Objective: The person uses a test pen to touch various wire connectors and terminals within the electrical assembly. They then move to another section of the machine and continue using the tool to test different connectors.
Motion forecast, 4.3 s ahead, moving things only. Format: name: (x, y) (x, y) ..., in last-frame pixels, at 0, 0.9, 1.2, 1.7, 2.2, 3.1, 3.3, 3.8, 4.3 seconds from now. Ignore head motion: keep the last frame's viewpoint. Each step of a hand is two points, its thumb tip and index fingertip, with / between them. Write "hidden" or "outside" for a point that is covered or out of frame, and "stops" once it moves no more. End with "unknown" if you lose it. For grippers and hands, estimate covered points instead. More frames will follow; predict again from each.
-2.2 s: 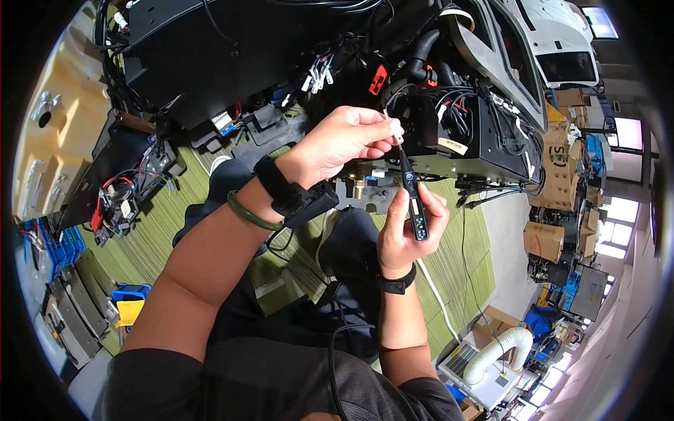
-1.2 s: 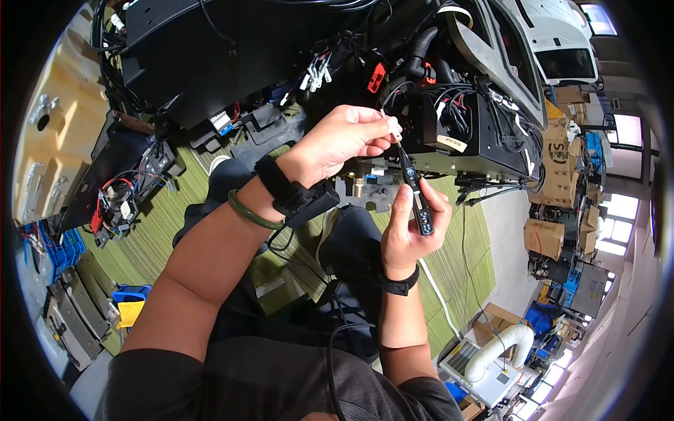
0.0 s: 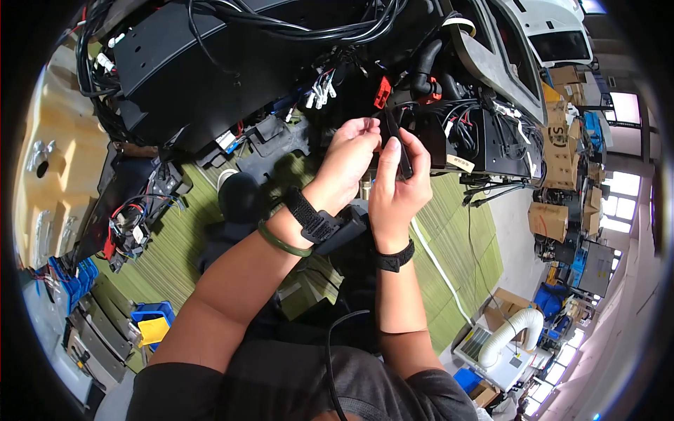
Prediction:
black test pen: (398, 144) (389, 130) (390, 130) (389, 130) (383, 127) (380, 128) (380, 129) (384, 129) (387, 126)
left hand: (377, 132)/(383, 124) (361, 95)/(369, 91) (360, 95)/(371, 93) (358, 93)/(371, 94) (362, 93)/(374, 96) (359, 93)/(370, 96) (360, 91)/(371, 94) (365, 83)/(373, 91) (367, 80)/(380, 88)
right hand: (392, 143)/(402, 133) (381, 129)/(396, 122) (380, 129)/(397, 122) (379, 129)/(396, 122) (373, 131)/(390, 121) (369, 134)/(383, 122) (370, 133)/(382, 122) (374, 134)/(385, 124) (377, 134)/(388, 123)

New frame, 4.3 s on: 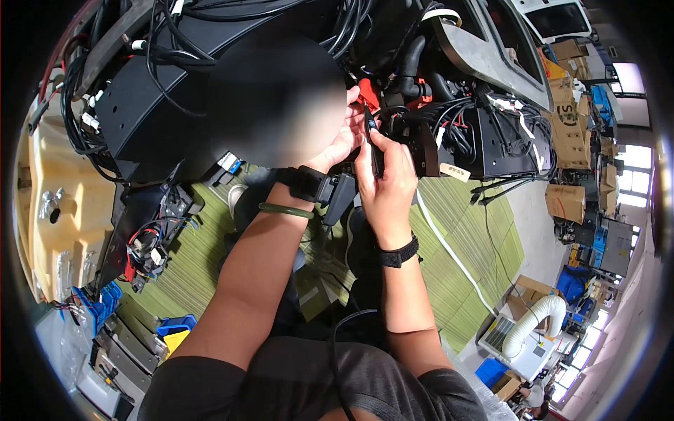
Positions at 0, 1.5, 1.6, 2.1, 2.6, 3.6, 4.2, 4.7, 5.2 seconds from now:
right hand: (365, 149)/(375, 137) (367, 143)/(378, 130) (369, 142)/(381, 131) (366, 141)/(381, 130) (364, 141)/(379, 130) (367, 140)/(381, 130) (366, 141)/(380, 128) (375, 151)/(390, 141) (372, 143)/(388, 133)

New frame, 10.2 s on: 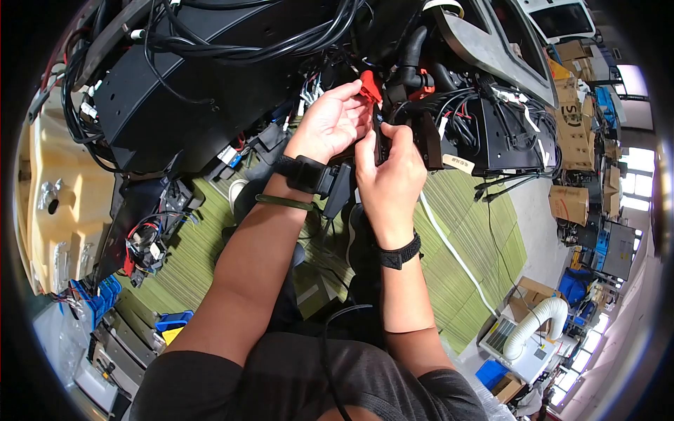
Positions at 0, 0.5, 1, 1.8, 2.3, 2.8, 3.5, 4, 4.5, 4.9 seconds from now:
black test pen: (379, 131) (380, 131) (380, 131) (380, 131) (380, 131) (381, 131) (387, 138) (514, 228) (490, 214) (488, 203)
left hand: (357, 79)/(369, 87) (356, 83)/(371, 87) (356, 83)/(371, 86) (356, 82)/(370, 87) (356, 83)/(370, 87) (358, 83)/(369, 87) (358, 85)/(370, 89) (352, 87)/(360, 95) (348, 78)/(360, 84) (364, 70)/(381, 75)

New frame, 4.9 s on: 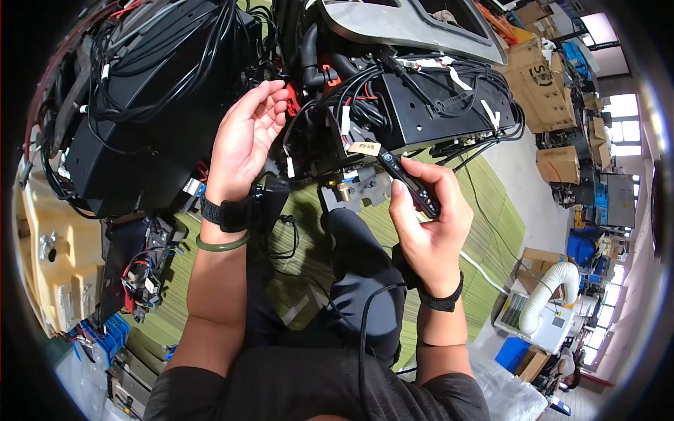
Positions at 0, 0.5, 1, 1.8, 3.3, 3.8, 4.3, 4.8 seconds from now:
black test pen: (405, 180) (392, 154) (420, 167) (411, 162) stops
left hand: (260, 86)/(280, 84) (255, 71)/(277, 69) (267, 69)/(286, 65) (261, 66)/(282, 63) unknown
right hand: (395, 188)/(407, 169) (388, 168)/(399, 146) (415, 180)/(428, 160) (406, 178)/(417, 158) (399, 166)/(416, 154) stops

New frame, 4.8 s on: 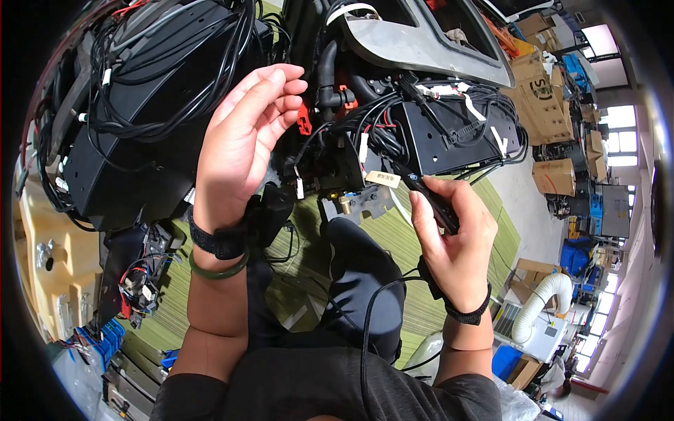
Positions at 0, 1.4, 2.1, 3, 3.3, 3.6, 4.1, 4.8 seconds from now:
black test pen: (425, 195) (514, 117) (503, 102) (496, 95) (496, 96) (499, 97) (506, 92) (491, 87)
right hand: (416, 200)/(433, 190) (507, 117)/(505, 107) (505, 105)/(499, 96) (503, 101)/(495, 96) (502, 102)/(494, 94) (502, 104)/(496, 96) (509, 98)/(500, 90) (495, 92)/(488, 86)

